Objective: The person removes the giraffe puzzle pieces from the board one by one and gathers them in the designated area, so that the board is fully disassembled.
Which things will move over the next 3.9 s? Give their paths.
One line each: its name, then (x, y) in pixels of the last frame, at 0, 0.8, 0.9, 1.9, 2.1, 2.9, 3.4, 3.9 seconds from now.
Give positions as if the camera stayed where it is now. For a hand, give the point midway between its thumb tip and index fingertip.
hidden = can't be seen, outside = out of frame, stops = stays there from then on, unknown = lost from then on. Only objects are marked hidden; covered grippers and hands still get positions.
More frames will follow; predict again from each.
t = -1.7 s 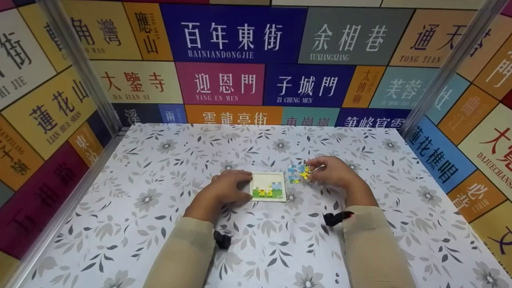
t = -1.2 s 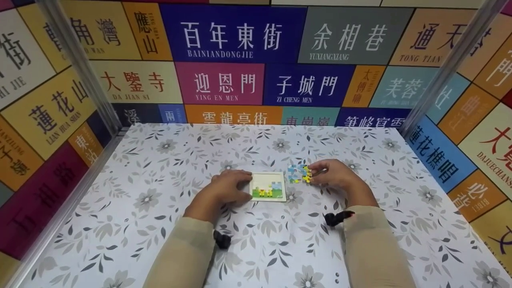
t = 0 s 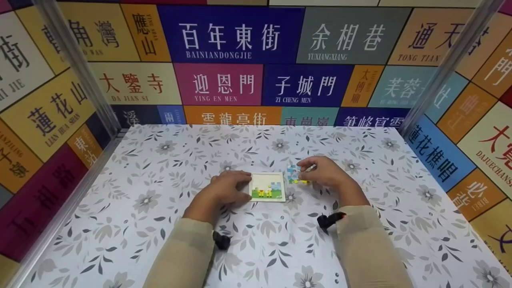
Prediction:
light blue puzzle piece: (276, 186) (276, 186) (276, 186) (276, 187) (276, 187) (276, 186) (277, 179) (301, 170)
right hand: (303, 167) (278, 174) (278, 175) (280, 184) (280, 184) (280, 183) (282, 175) (307, 166)

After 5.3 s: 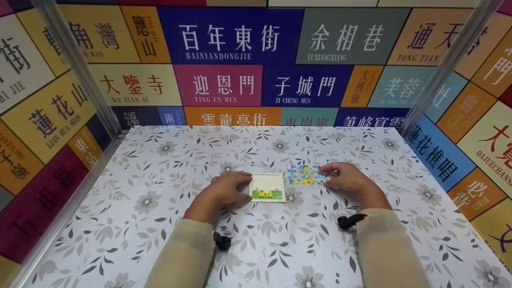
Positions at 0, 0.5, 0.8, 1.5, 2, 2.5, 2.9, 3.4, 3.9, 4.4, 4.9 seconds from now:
right hand: (325, 174) (325, 174) (325, 173) (282, 174) (256, 177) (262, 184) (262, 189) (264, 191) stops

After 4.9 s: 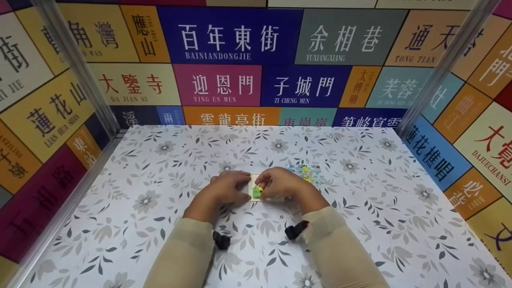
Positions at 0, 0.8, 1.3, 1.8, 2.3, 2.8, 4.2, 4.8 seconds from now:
green corner puzzle piece with yellow patch: (257, 192) (296, 178) (294, 186) (294, 189) stops
right hand: (266, 188) (305, 175) (301, 183) (301, 185) (296, 180) (275, 184) (270, 193) (272, 192)

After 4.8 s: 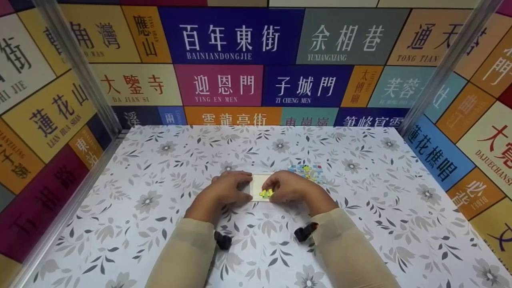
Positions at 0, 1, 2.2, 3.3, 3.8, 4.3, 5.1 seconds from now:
yellow and green giraffe legs puzzle piece: (266, 193) (301, 179) (308, 189) hidden hidden hidden hidden
right hand: (274, 192) (307, 176) (311, 180) (283, 187) (283, 191) (284, 190) (290, 183)

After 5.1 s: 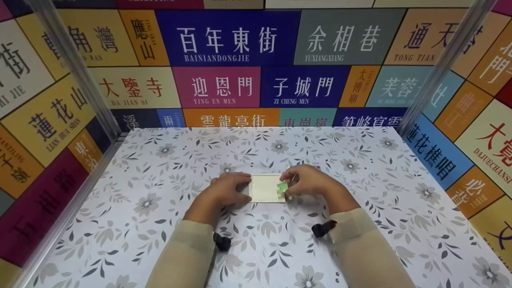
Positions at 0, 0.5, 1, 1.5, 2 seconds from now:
green corner puzzle piece: (282, 188) (318, 184) (322, 188) stops
right hand: (289, 184) (324, 179) (329, 184) stops

